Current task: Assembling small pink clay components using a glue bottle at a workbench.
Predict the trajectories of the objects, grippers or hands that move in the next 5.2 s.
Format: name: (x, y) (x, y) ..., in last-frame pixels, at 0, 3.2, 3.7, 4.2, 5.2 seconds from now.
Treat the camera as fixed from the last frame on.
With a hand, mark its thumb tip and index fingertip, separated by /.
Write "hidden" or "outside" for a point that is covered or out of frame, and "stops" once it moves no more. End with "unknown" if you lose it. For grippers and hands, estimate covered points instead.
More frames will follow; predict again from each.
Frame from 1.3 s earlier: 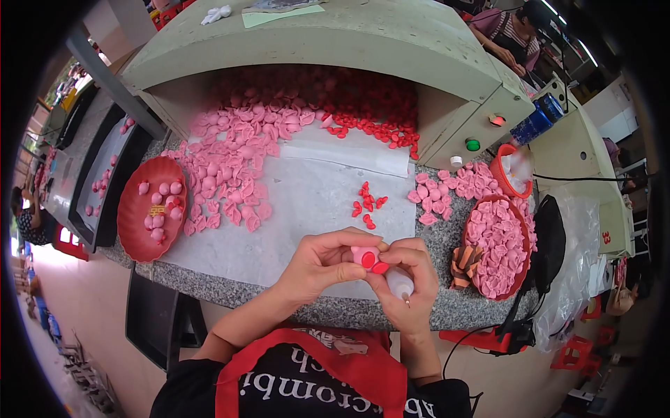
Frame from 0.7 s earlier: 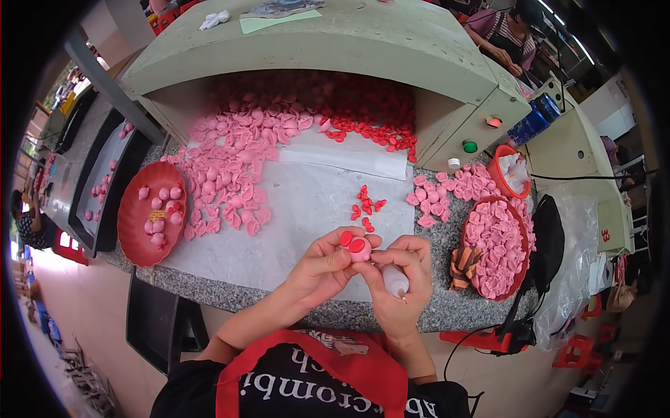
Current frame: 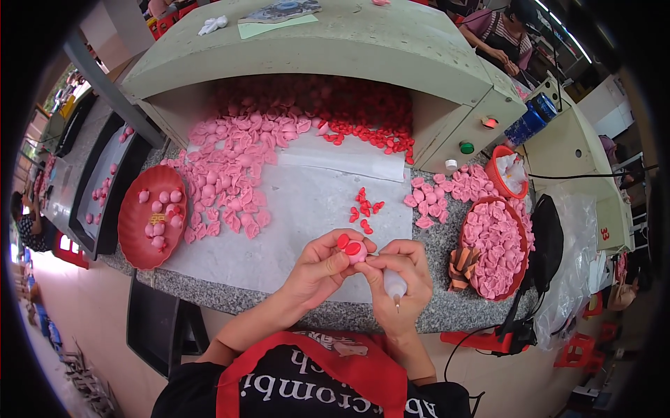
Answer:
small translucent glue bottle: (395, 284) (411, 288) (409, 289) (433, 289) (405, 286)
round pink figure with red feet: (355, 251) (382, 280) (380, 281) (401, 274) (382, 269)
right hand: (359, 267)/(372, 258) (381, 285)/(385, 281) (379, 287)/(382, 280) (403, 279)/(409, 266) (382, 273)/(384, 257)

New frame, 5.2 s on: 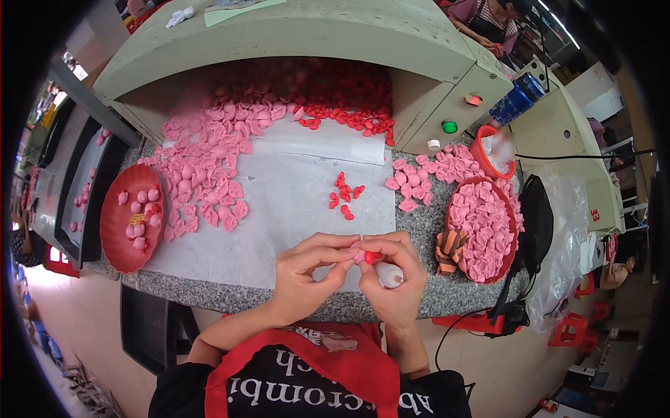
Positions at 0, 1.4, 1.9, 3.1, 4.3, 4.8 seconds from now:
small translucent glue bottle: (389, 275) (377, 286) (403, 267) (400, 266) (371, 222) (362, 260)
round pink figure with red feet: (364, 257) (341, 253) (352, 257) (366, 231) (131, 214) (309, 245)
left hand: (346, 263)/(355, 251) (332, 262)/(346, 230) (339, 259)/(356, 240) (352, 225)/(369, 212) (136, 214)/(127, 208) (319, 259)/(314, 232)
right hand: (364, 262)/(366, 244) (350, 264)/(354, 249) (369, 260)/(372, 240) (370, 247)/(382, 239) (360, 218)/(365, 212) (324, 253)/(324, 232)

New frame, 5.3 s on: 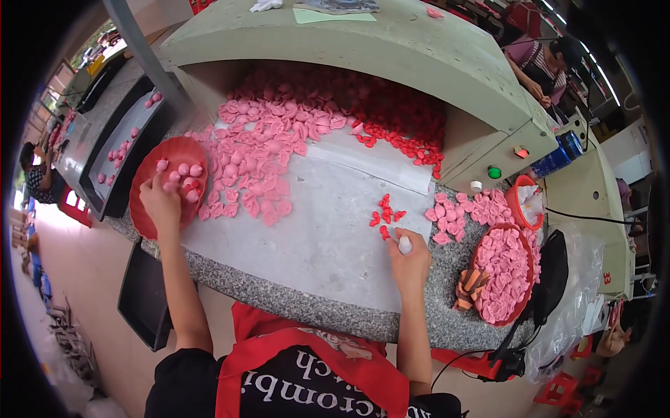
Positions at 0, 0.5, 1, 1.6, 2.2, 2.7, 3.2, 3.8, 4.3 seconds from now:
small translucent glue bottle: (405, 245) (419, 266) (432, 281) (419, 282) (413, 286) (396, 277) (398, 269) (420, 265) (410, 265)
small red feet piece: (384, 233) (401, 253) (401, 262) (393, 261) (393, 271) (390, 264) (390, 261) (402, 248) (393, 251)
left hand: (170, 183)/(161, 169) (282, 187)/(287, 179) (374, 247)/(388, 233) (376, 261)/(383, 251) (382, 269)/(387, 258) (381, 262)/(384, 255) (385, 268)/(387, 255) (385, 241)/(392, 237) (382, 242)/(389, 237)
right hand: (394, 241)/(401, 232) (408, 253)/(407, 241) (399, 270)/(404, 254) (387, 274)/(394, 257) (379, 283)/(388, 272) (375, 266)/(389, 260) (379, 266)/(391, 256) (387, 261)/(402, 242) (382, 254)/(395, 244)

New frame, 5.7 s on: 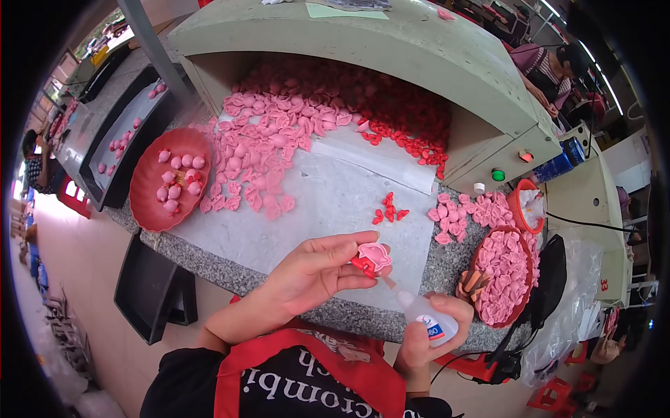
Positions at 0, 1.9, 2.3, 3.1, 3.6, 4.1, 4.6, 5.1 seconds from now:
small translucent glue bottle: (429, 320) (420, 328) (420, 327) (418, 330) (417, 330) (416, 332) (418, 329) (423, 324)
small red feet piece: (364, 266) hidden (363, 280) stops
pink clay half shell: (375, 255) hidden (376, 270) stops
right hand: (414, 323)/(437, 295) (401, 319)/(425, 307) (401, 317)/(426, 305) (399, 319)/(421, 308) (399, 318)/(422, 308) (397, 319)/(422, 309) (400, 316)/(425, 309) (405, 310)/(432, 304)

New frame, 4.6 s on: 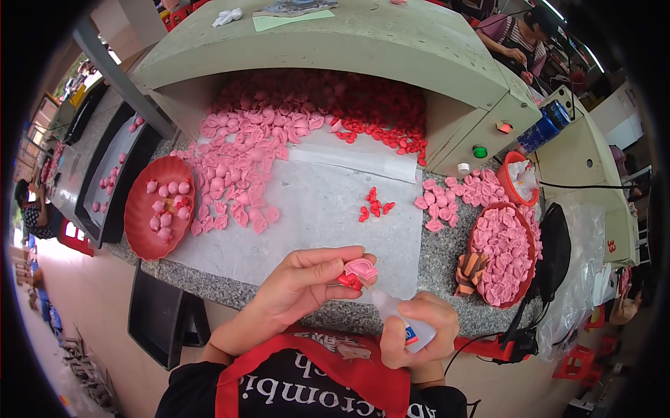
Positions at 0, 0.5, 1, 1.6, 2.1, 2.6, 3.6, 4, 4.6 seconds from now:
small translucent glue bottle: (406, 324) (411, 318) (420, 317) (420, 317) (422, 318) (423, 317) (415, 314) (404, 322) (403, 327)
small red feet piece: (350, 281) (350, 279) (346, 278) (342, 277) (342, 274) hidden hidden (341, 269) (339, 269)
pink clay half shell: (361, 269) (360, 268) (356, 268) (352, 267) (352, 263) hidden hidden (350, 257) (347, 257)
left hand: (338, 262)/(359, 248) (336, 261)/(357, 247) (331, 260)/(353, 246) (327, 259)/(348, 244) (326, 252)/(349, 241) unknown
right hand: (387, 313)/(409, 303) (392, 306)/(416, 297) (402, 304)/(423, 296) (403, 304)/(423, 295) (404, 306)/(425, 296) (404, 306)/(425, 296) (402, 305)/(414, 295) (391, 312)/(404, 301) (386, 312)/(405, 303)

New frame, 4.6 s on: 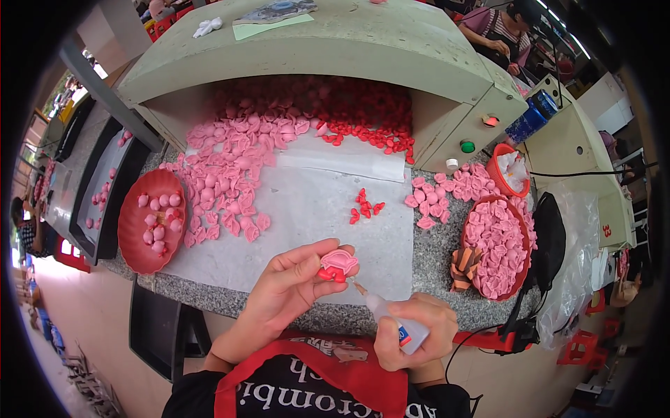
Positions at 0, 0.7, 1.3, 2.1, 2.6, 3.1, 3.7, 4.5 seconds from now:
small translucent glue bottle: (399, 327) (395, 332) (449, 304) (424, 246) (399, 252) (392, 298) (390, 319) (389, 323)
small red feet piece: (332, 274) (334, 275) (336, 269) (335, 262) (340, 264) (349, 269) (355, 283) (352, 285)
pink clay half shell: (339, 261) (343, 264) (344, 257) (340, 251) (347, 253) (356, 258) (362, 270) (367, 275)
pink clay half shell: hidden hidden hidden (397, 242) (391, 241) (362, 266) (368, 278) (371, 283)
left hand: (313, 256)/(336, 239) (316, 258)/(338, 241) (317, 253)/(339, 237) (319, 246)/(334, 236) (324, 247)/(343, 239) (337, 256)/(354, 244) (347, 275)/(361, 254) (361, 295)/(369, 268)
right hand: (381, 313)/(398, 303) (374, 323)/(391, 310) (438, 305)/(454, 276) (404, 240)/(408, 239) (393, 248)/(397, 236) (361, 276)/(371, 256) (365, 283)/(375, 271) (370, 288)/(379, 280)

